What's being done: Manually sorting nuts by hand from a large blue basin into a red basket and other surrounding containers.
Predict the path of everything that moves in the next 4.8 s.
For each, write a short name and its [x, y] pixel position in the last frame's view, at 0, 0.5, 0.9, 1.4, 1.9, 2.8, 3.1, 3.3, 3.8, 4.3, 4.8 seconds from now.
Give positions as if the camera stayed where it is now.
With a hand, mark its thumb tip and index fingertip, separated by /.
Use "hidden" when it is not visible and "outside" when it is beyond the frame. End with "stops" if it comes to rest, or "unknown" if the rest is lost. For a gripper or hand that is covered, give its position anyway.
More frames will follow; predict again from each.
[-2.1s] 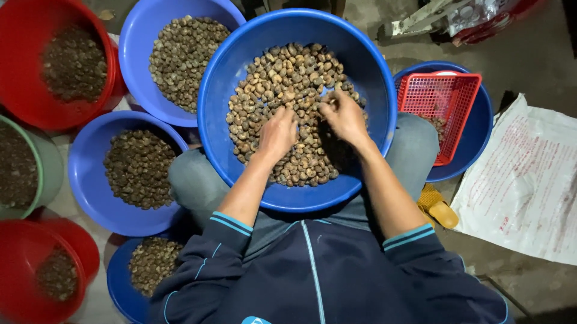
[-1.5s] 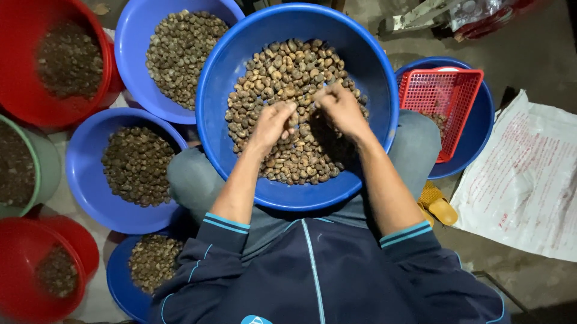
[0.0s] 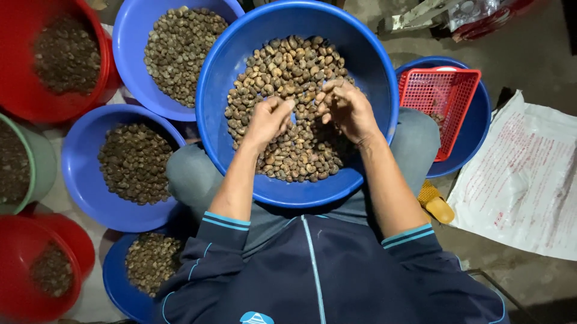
handful of brown nuts: hidden hidden hidden hidden hidden [340, 94] [339, 104] [339, 105] [337, 105] [336, 106] hidden
left hand: [291, 102]/[287, 115] [293, 139]/[289, 128] [271, 99]/[279, 102] [290, 122]/[291, 116] [292, 130]/[289, 124] [296, 108]/[293, 111] [305, 124]/[300, 118] [308, 128]/[303, 124] [306, 132]/[299, 127] [282, 91]/[290, 99] [284, 93]/[290, 102]
right hand: [335, 85]/[325, 86] [314, 106]/[313, 104] [309, 129]/[294, 121] [310, 124]/[306, 123] [315, 102]/[317, 97] [349, 82]/[331, 77] [346, 75]/[336, 92] [326, 92]/[327, 93] [321, 120]/[326, 113] [340, 90]/[327, 85] [311, 114]/[319, 114]

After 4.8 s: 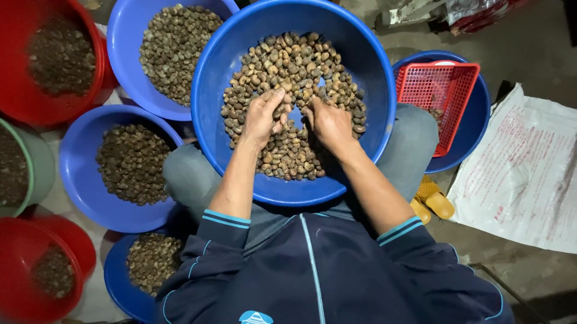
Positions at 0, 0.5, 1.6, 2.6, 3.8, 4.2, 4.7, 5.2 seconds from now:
handful of brown nuts: hidden hidden [297, 129] [441, 102] [435, 123] stops
left hand: [280, 91]/[286, 100] [290, 114]/[291, 110] [297, 104]/[294, 99] [275, 119]/[277, 116] [273, 122]/[275, 120] [267, 118]/[266, 114] [268, 121]/[267, 119] [277, 120]/[279, 115]
right hand: [308, 112]/[316, 112] [307, 103]/[309, 106] [302, 93]/[286, 113] [477, 77]/[449, 87] [309, 81]/[312, 56] [269, 104]/[274, 77] [344, 111]/[346, 97] [322, 124]/[321, 110]

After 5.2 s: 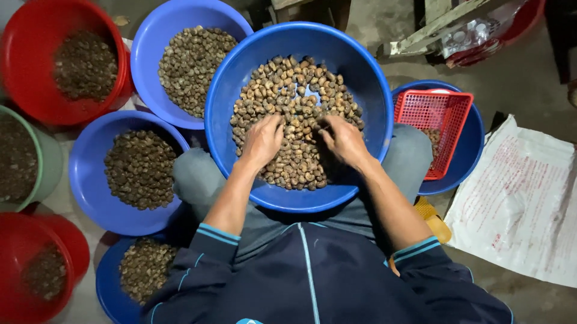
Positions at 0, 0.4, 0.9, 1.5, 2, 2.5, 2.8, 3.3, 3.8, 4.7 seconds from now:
left hand: [279, 128]/[282, 123] [282, 130]/[288, 124] [279, 121]/[279, 116] [290, 138]/[292, 129] [280, 114]/[284, 106] [291, 149]/[287, 140] [291, 149]/[287, 143] [272, 107]/[279, 122] [285, 137]/[282, 129] [280, 114]/[276, 112]
right hand: [322, 133]/[321, 121] [334, 121]/[328, 112] [314, 132]/[320, 126] [322, 110]/[315, 115] [303, 137]/[307, 125] [304, 138]/[305, 131] [302, 142]/[300, 135] [307, 123]/[307, 121] [330, 98]/[324, 116] [299, 121]/[303, 111]

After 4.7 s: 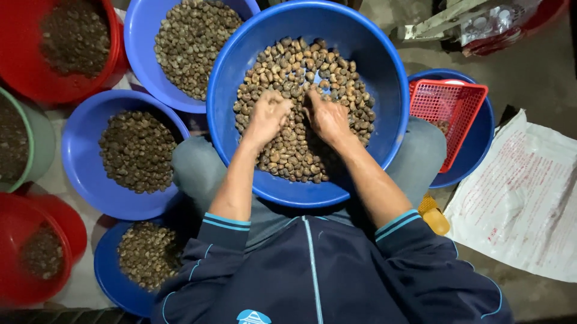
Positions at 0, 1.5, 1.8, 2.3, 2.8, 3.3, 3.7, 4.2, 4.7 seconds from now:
left hand: [287, 102]/[283, 99] [291, 114]/[290, 120] [295, 101]/[295, 104] [284, 91]/[287, 105] [289, 113]/[291, 103] [290, 116]/[286, 111] [289, 118]/[283, 110] [293, 121]/[288, 116] [297, 101]/[302, 110]
right hand: [306, 109]/[310, 98] [328, 86]/[322, 88] [353, 75]/[348, 97] [324, 111]/[330, 107] [345, 86]/[342, 90] [345, 80]/[340, 99] [308, 119]/[315, 116] [309, 115]/[315, 113] [355, 81]/[339, 91]

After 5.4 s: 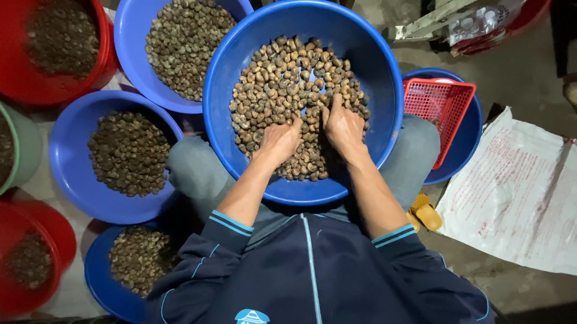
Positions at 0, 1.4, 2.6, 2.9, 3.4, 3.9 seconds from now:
handful of brown nuts: hidden [299, 136] [429, 128] stops
left hand: [299, 143]/[295, 129] [316, 131]/[309, 126] [294, 117]/[293, 114] [287, 107]/[286, 100] [272, 100]/[269, 96] [270, 95]/[266, 91]
right hand: [326, 110]/[335, 107] [309, 106]/[296, 119] [486, 136]/[468, 136] [499, 115]/[491, 106] [320, 95]/[321, 76] [262, 131]/[263, 101]

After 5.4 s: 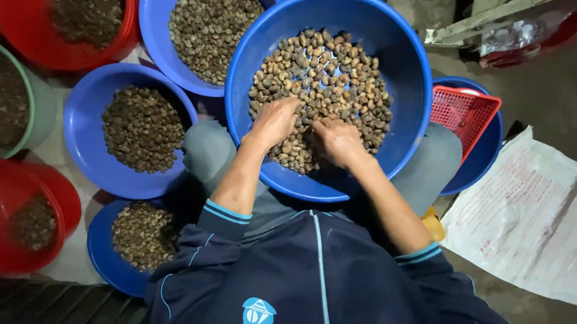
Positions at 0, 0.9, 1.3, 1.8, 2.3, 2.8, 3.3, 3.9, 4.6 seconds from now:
left hand: [293, 118]/[297, 107] [297, 109]/[300, 104] [301, 91]/[301, 91] [298, 106]/[303, 104] [301, 116]/[300, 104] [305, 89]/[311, 85] [294, 99]/[294, 89] [295, 115]/[293, 110] [302, 93]/[306, 90]
right hand: [316, 136]/[315, 126] [319, 116]/[322, 115] [303, 129]/[310, 123] [354, 90]/[343, 103] [312, 123]/[319, 115] [330, 112]/[333, 111] [319, 115]/[327, 113] [342, 103]/[345, 100] [324, 121]/[333, 117]

